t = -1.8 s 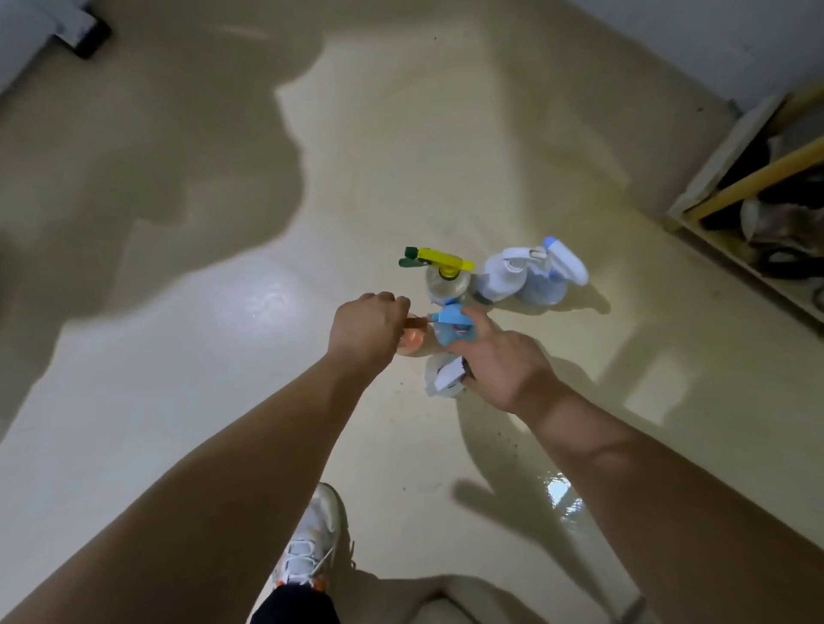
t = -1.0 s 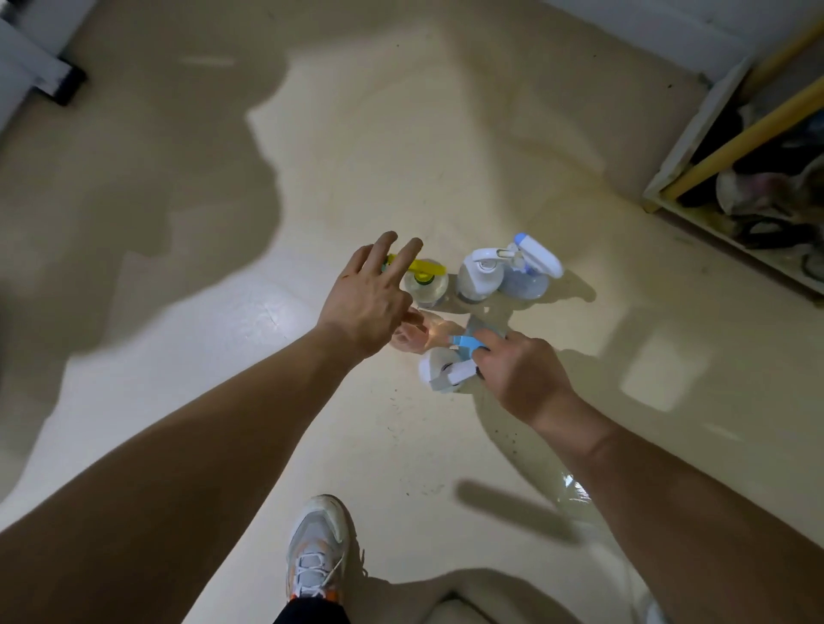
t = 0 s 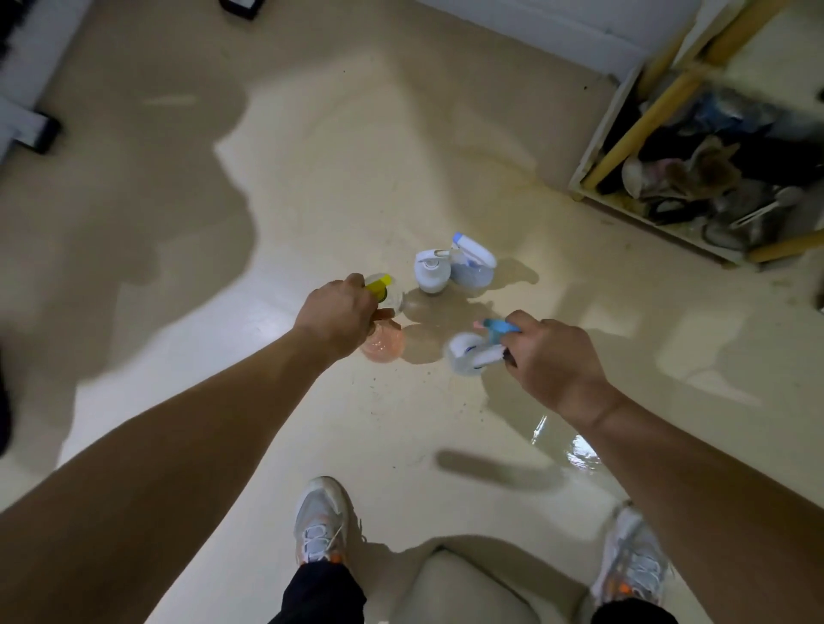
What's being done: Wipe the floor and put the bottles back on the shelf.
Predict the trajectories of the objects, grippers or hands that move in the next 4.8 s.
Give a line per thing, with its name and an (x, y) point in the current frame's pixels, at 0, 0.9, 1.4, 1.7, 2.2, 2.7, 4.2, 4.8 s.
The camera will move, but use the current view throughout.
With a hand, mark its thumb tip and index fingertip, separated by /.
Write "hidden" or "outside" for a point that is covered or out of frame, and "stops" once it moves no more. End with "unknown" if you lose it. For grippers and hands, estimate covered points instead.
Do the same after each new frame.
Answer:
dark brown cloth: hidden hidden hidden hidden hidden hidden (576, 272) (506, 295)

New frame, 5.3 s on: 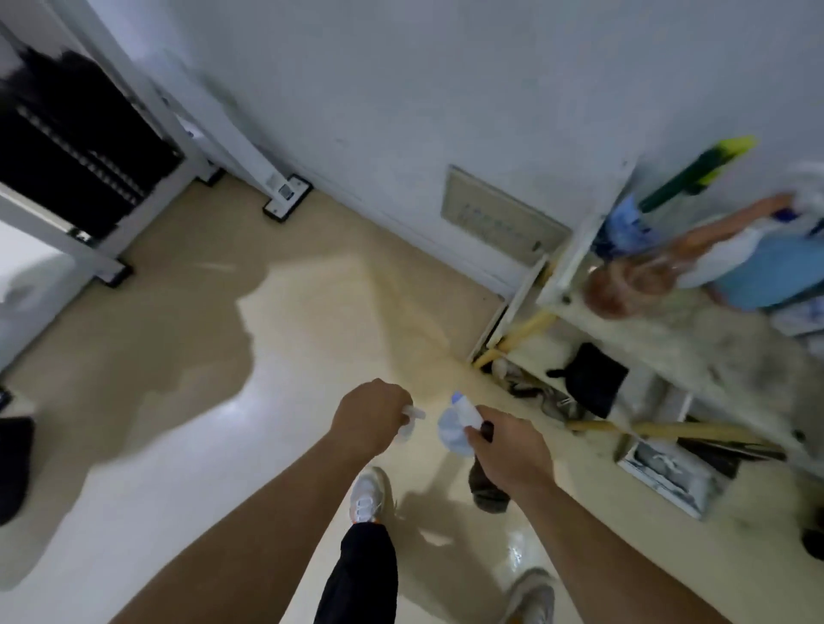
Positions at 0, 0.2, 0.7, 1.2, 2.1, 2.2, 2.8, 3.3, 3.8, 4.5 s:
all-white spray bottle: (406, 422) (458, 409) (701, 357) (773, 302) (785, 289) stops
pale lavender spray bottle with white trigger: (458, 426) (542, 421) (802, 363) outside outside stops
dark brown cloth: (488, 482) (591, 495) outside outside outside outside outside outside outside outside
left hand: (396, 414)/(400, 416) (463, 387)/(455, 393) (768, 324)/(744, 315) (795, 252)/(796, 267) outside outside outside outside outside outside
right hand: (469, 422)/(467, 423) (573, 416)/(572, 418) outside outside outside outside outside outside outside outside

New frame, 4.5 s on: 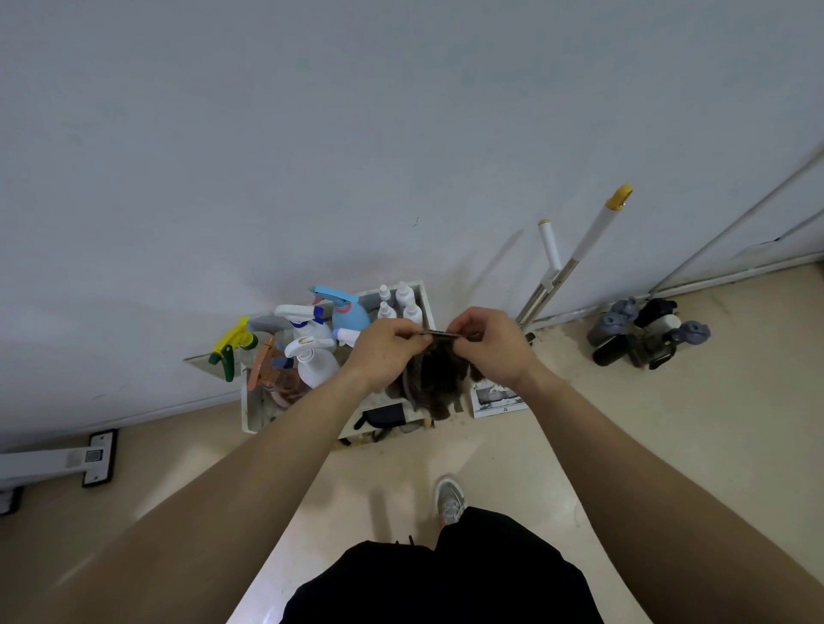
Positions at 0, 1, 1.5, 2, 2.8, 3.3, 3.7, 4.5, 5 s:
clear spray bottle with yellow-green trigger: (243, 346) (243, 346) (243, 346) (243, 346) (243, 346) (243, 346) (241, 352) (253, 333) (245, 328)
blue spray bottle: (349, 315) (349, 315) (349, 315) (349, 315) (349, 315) (327, 317) (313, 333) stops
dark brown cloth: (436, 374) (433, 360) (448, 363) (446, 372) (419, 381) stops
left hand: (429, 333)/(432, 343) (429, 319)/(437, 332) (448, 336)/(456, 335) (411, 367)/(414, 369) (370, 391)/(369, 405) (270, 379)/(265, 398) (217, 339)/(211, 339) (227, 299)/(234, 301) (223, 314)/(222, 298)
right hand: (456, 343)/(449, 336) (432, 362)/(428, 352) (472, 383)/(453, 357) (470, 351)/(463, 350) (420, 340)/(414, 332) (324, 318)/(321, 311) (276, 311)/(269, 311) (291, 310)/(291, 303) (297, 302)/(294, 297)

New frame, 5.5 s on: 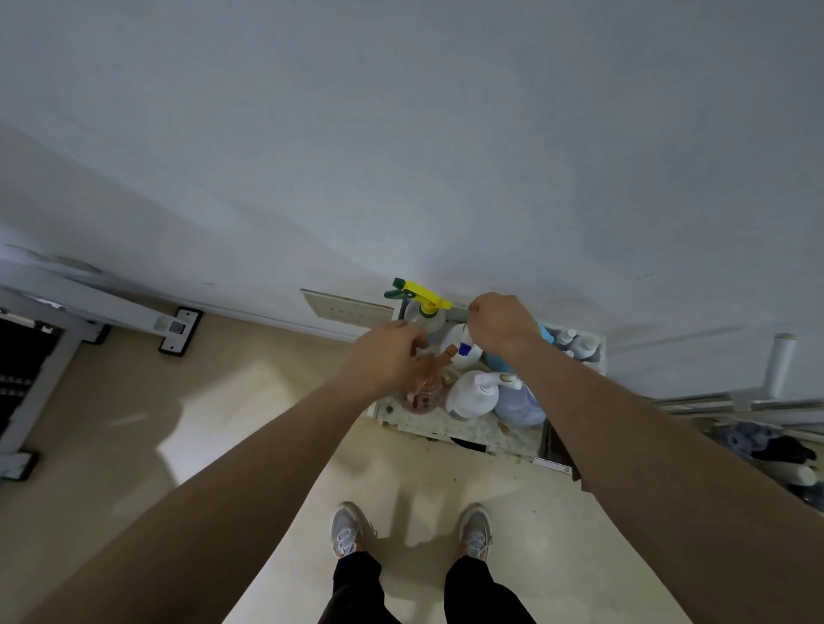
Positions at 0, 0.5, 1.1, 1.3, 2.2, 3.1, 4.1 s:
orange spray bottle: (424, 387) (426, 390) (423, 389) (419, 384) (425, 374) (425, 368) (413, 366)
all-white spray bottle: (472, 394) (472, 394) (472, 394) (472, 394) (475, 396) (478, 390) (468, 372)
left hand: (438, 349)/(421, 346) (435, 376)/(416, 378) (427, 375)/(411, 375) (425, 364)/(416, 363) (449, 350)/(435, 355) (426, 347)/(418, 345) (412, 339)/(411, 337)
right hand: (483, 317)/(479, 330) (485, 322)/(483, 321) (488, 315)/(483, 310) (483, 313)/(479, 307) (476, 382)/(477, 380) (484, 367)/(489, 368) (487, 365)/(488, 348)

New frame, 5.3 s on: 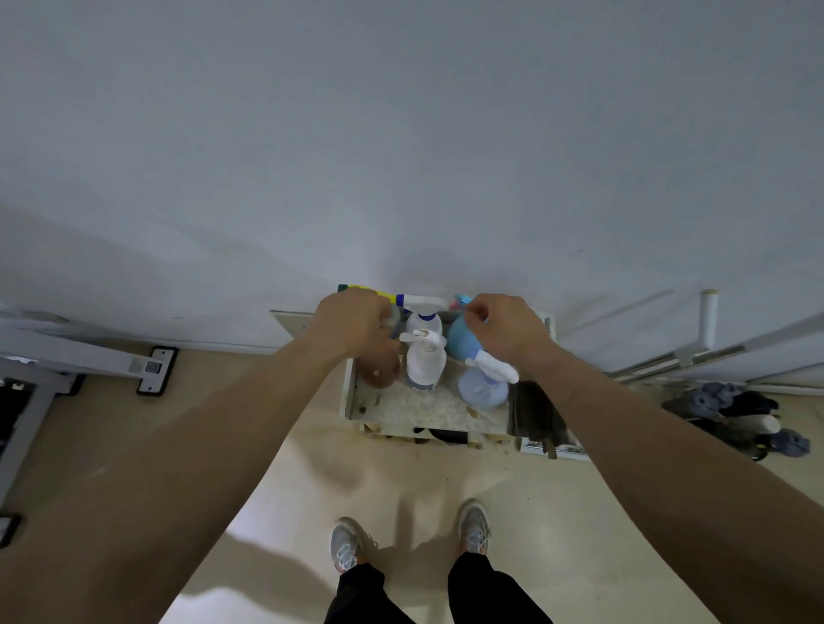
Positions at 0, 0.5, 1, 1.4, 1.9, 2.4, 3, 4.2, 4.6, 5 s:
all-white spray bottle: (425, 358) (425, 358) (425, 358) (425, 358) (427, 361) (426, 361) hidden hidden (448, 348) (448, 348)
pale lavender spray bottle with white trigger: (485, 382) (485, 382) (485, 382) (485, 382) (474, 381) (461, 374) (526, 361) stops
small white bottle with purple label: (514, 320) (514, 320) (514, 320) (514, 320) (514, 320) (514, 320) (525, 316) (536, 321) (554, 344) (550, 344)
small white bottle: (537, 349) (537, 349) (537, 349) (537, 349) (537, 349) (537, 349) (537, 349) (538, 356) (590, 347) (585, 333)
left hand: (387, 324)/(379, 324) (425, 303)/(428, 295) (423, 298)/(428, 292) (431, 300)/(434, 281) (446, 347)/(435, 325) (441, 351)/(433, 328) (530, 308)/(534, 299) (545, 302)/(550, 289) (559, 336)/(563, 328) (548, 345)/(552, 341)
right hand: (471, 312)/(468, 320) (475, 315)/(472, 309) (475, 312)/(471, 305) (486, 311)/(487, 299) (486, 368)/(479, 362) (469, 369)/(459, 353) (578, 325)/(566, 317) (546, 358)/(545, 353) (603, 338)/(604, 328) (594, 324)/(596, 312)

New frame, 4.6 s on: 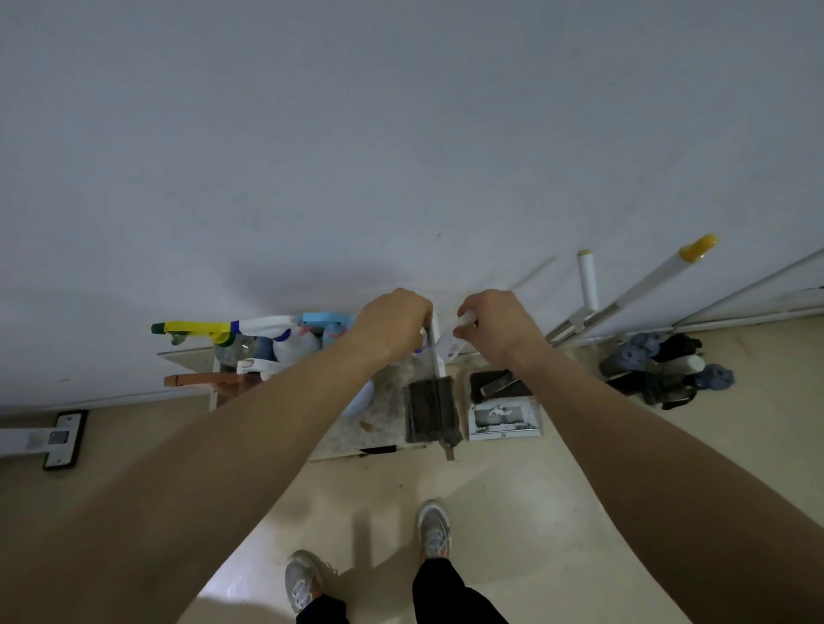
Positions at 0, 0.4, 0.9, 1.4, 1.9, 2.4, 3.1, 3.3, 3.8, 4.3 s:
small white bottle: (455, 337) (451, 322) (439, 288) (389, 313) (385, 317) hidden hidden hidden (399, 318) (399, 318)
small white bottle: (387, 344) (387, 344) (387, 344) (387, 344) (387, 344) (392, 344) (399, 343) (404, 342) stops
left hand: (415, 333)/(422, 322) (418, 342)/(425, 336) (412, 333)/(415, 320) (344, 287)/(352, 290) (363, 285)/(377, 284) (400, 339)/(388, 292) (395, 329)/(390, 321) (403, 326)/(400, 321) (418, 325)/(392, 312) (411, 337)/(397, 320)
right hand: (459, 326)/(464, 314) (453, 312)/(457, 298) (441, 277)/(443, 263) (390, 302)/(389, 291) (386, 317)/(384, 301) (421, 352)/(428, 304) (412, 319)/(417, 315) (419, 322)/(422, 321) (421, 340)/(431, 317) (424, 339)/(428, 327)

